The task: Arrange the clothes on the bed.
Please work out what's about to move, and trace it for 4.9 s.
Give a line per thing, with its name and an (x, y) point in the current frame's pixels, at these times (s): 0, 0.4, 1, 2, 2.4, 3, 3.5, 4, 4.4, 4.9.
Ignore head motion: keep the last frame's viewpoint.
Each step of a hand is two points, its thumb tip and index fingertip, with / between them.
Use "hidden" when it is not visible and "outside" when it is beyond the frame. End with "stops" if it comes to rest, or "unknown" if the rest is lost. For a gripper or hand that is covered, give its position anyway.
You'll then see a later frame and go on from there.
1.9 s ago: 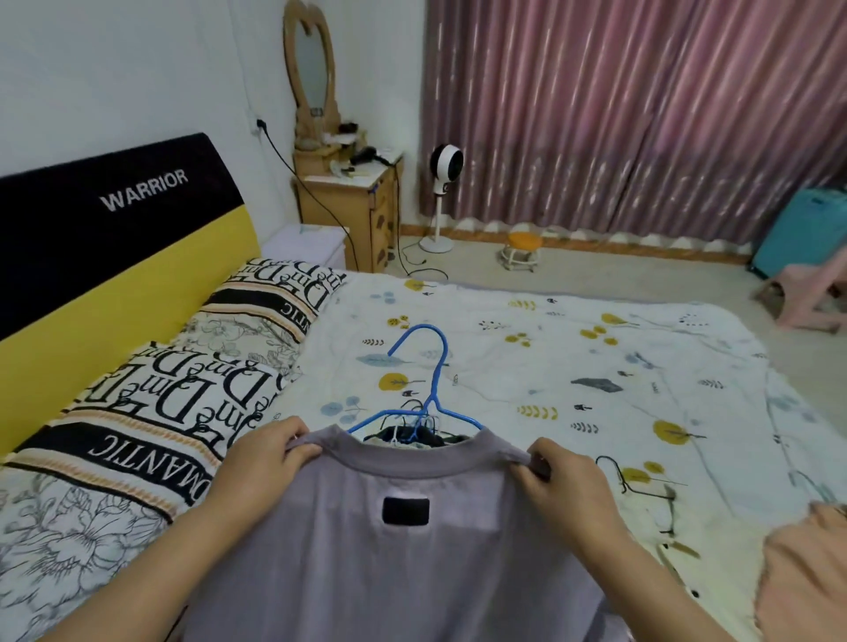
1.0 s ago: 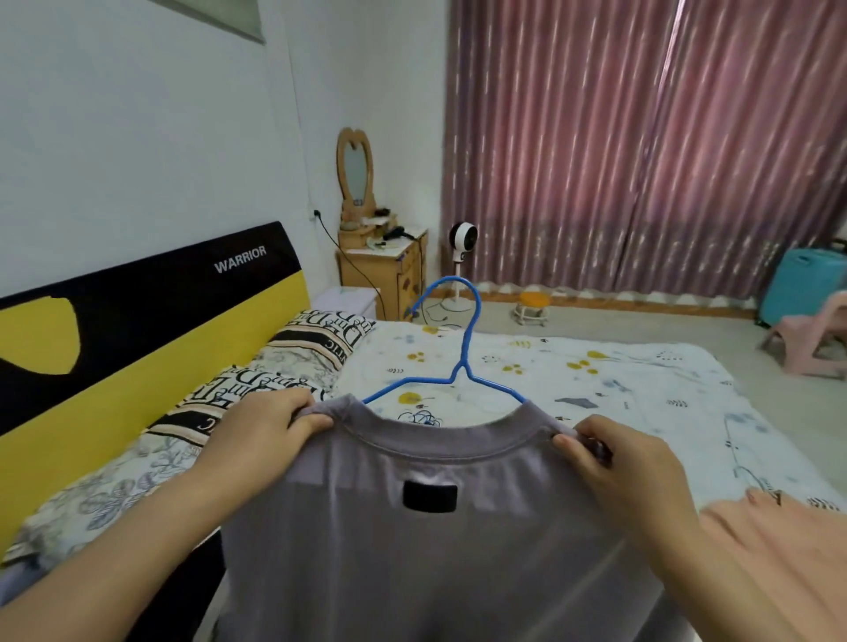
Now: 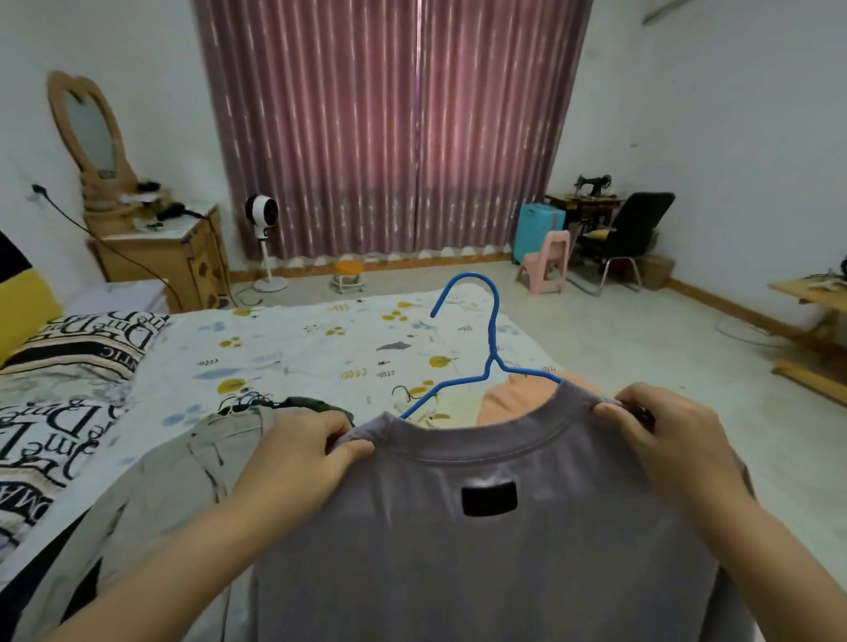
lavender sweatshirt on blue hanger: (490, 549) (530, 468) (478, 405) (435, 439) (433, 431) stops
left hand: (371, 440)/(335, 458) (439, 382)/(427, 395) (413, 345)/(409, 352) (379, 407)/(377, 411) (403, 422)/(396, 420) (404, 414)/(399, 416) (370, 394)/(363, 398) (273, 426)/(269, 431) (199, 446)/(197, 446) (180, 439)/(173, 427)
right hand: (600, 407)/(617, 419) (605, 355)/(619, 364) (517, 313)/(525, 320) (438, 425)/(442, 415) (435, 445)/(441, 430) (433, 413)/(432, 414) (400, 383)/(396, 383) (326, 396)/(321, 397) (286, 413)/(285, 406) (279, 413)/(285, 399)

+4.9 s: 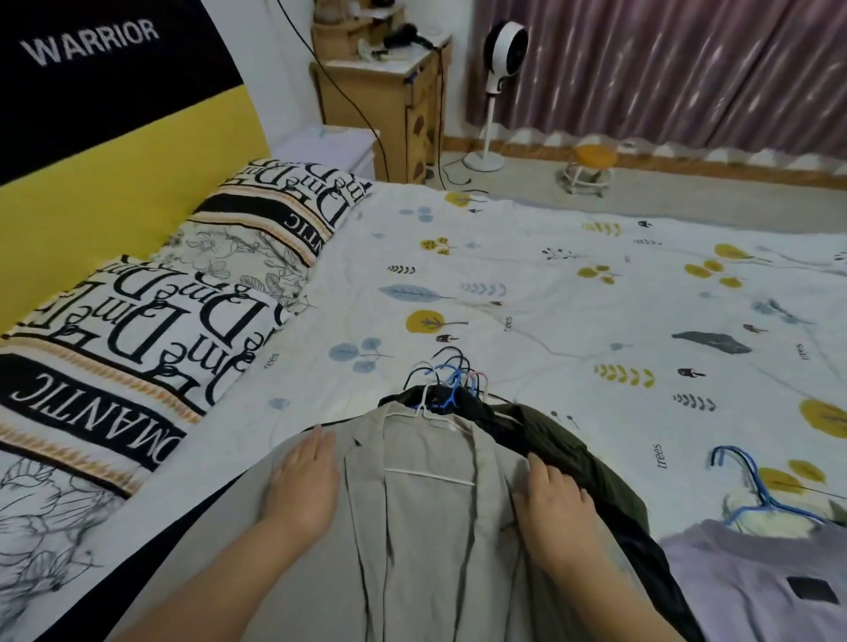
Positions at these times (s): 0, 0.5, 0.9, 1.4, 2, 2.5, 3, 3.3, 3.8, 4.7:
grey-beige blazer on white hanger: (404, 543) (409, 531) (399, 584) hidden hidden hidden hidden hidden hidden hidden
left hand: (333, 457)/(329, 420) (336, 430)/(325, 410) (274, 416)/(234, 458) unknown
right hand: (517, 481)/(532, 442) (528, 473)/(542, 488) (613, 504)/(641, 527) unknown

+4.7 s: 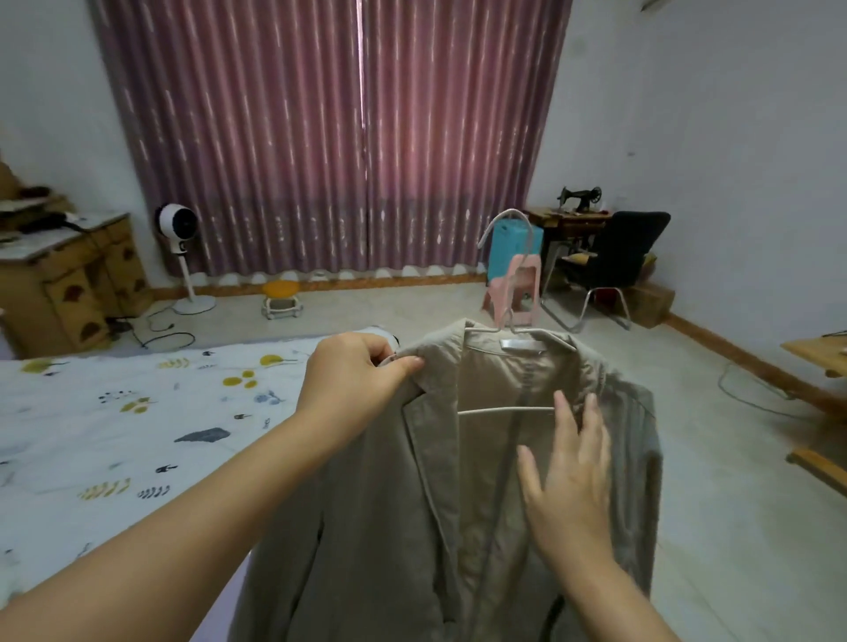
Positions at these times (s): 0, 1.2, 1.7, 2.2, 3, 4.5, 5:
grey-beige blazer on white hanger: (457, 496) (363, 371) (342, 448) (338, 446) (296, 430) stops
left hand: (419, 352)/(379, 381) (308, 292)/(300, 309) (228, 399)/(224, 419) (211, 464)/(208, 457) (252, 496)/(251, 480) outside outside
right hand: (523, 435)/(565, 381) (368, 442)/(363, 430) (367, 470)/(383, 478) (390, 453)/(388, 440) (368, 490)/(380, 498) outside outside

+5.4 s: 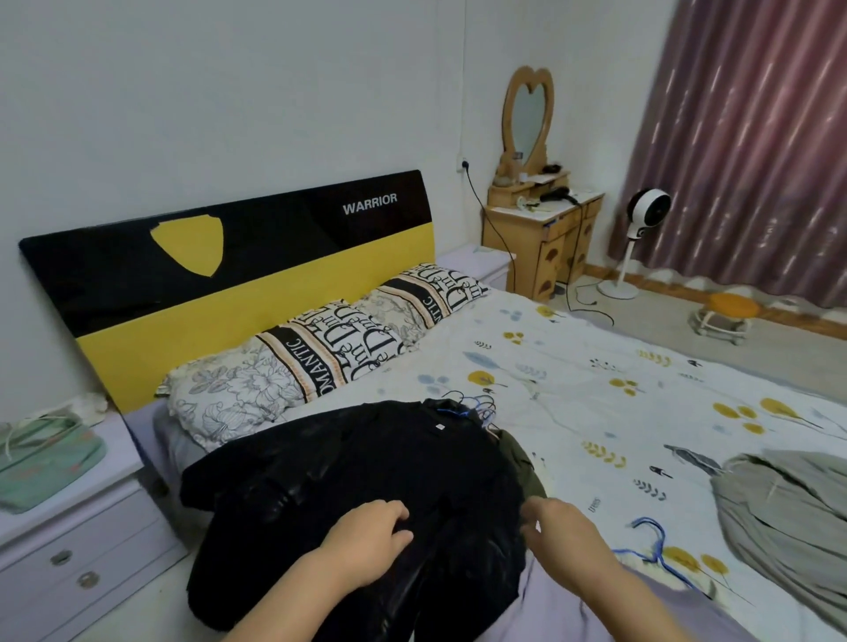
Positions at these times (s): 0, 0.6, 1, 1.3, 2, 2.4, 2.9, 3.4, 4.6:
black T-shirt on black hanger: (390, 483) (390, 483) (390, 483) (390, 483) (406, 410) (395, 372) (424, 363) (660, 451) (653, 392)
left hand: (413, 525)/(413, 504) (388, 434)/(394, 427) (383, 414)/(387, 400) (396, 409)/(395, 398) (383, 360)/(377, 361) (381, 318)/(376, 319) (431, 255)/(425, 255) (590, 255)/(570, 265) (630, 336)/(627, 342)
right hand: (526, 519)/(519, 520) (459, 461)/(468, 448) (471, 448)/(495, 434) (476, 451)/(503, 441) (478, 401)/(478, 406) (499, 370)/(499, 379) (640, 347)/(640, 356) outside (740, 488)/(758, 485)

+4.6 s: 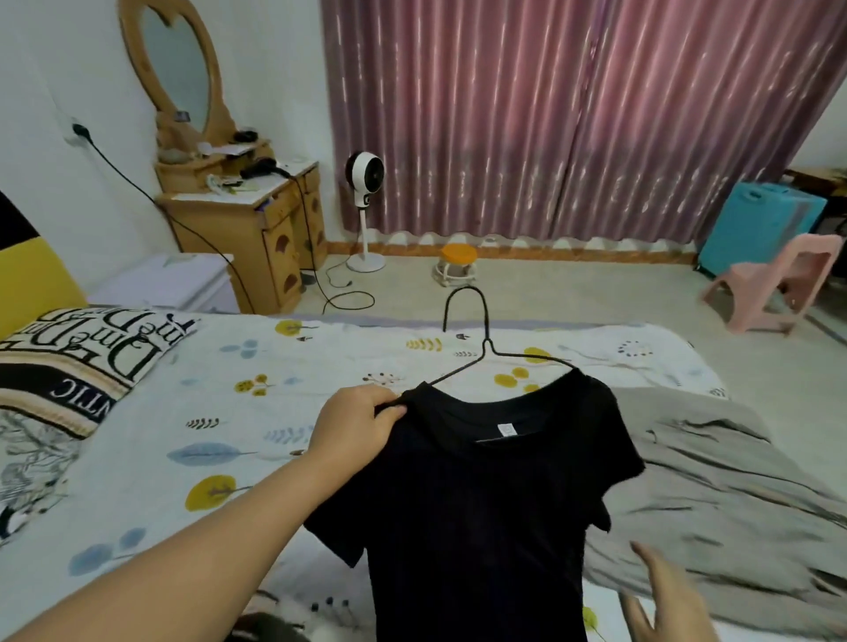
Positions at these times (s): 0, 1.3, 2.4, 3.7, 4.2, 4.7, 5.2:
black T-shirt on black hanger: (476, 516) (406, 513) stops
left hand: (400, 395)/(400, 404) (357, 463)/(343, 446) outside outside unknown
right hand: (621, 585)/(628, 554) (438, 604)/(456, 567) outside outside unknown

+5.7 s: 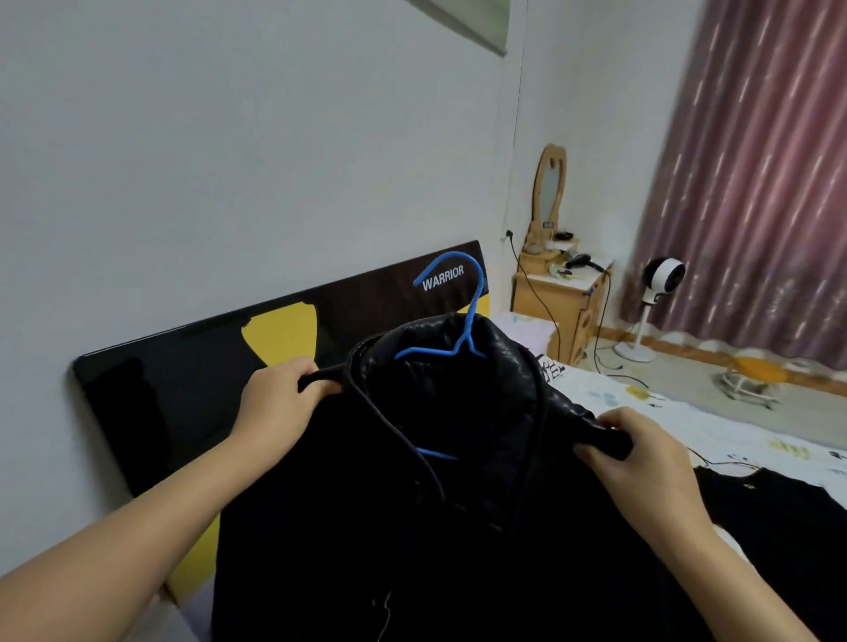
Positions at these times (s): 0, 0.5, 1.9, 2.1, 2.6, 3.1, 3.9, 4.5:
black leather jacket on blue hanger: (430, 510) (417, 454) (415, 507) stops
left hand: (335, 375)/(323, 394) (363, 327)/(357, 337) (413, 391)/(411, 379) (412, 434)/(415, 404) (427, 427)/(425, 428) (465, 438)/(467, 440) (631, 566)/(628, 573) (624, 600)/(613, 575)
right hand: (575, 448)/(588, 434) (513, 370)/(521, 360) (422, 477)/(445, 451) (425, 473)/(446, 454) (455, 425)/(456, 428) (492, 453)/(498, 458) (737, 620)/(733, 612) outside

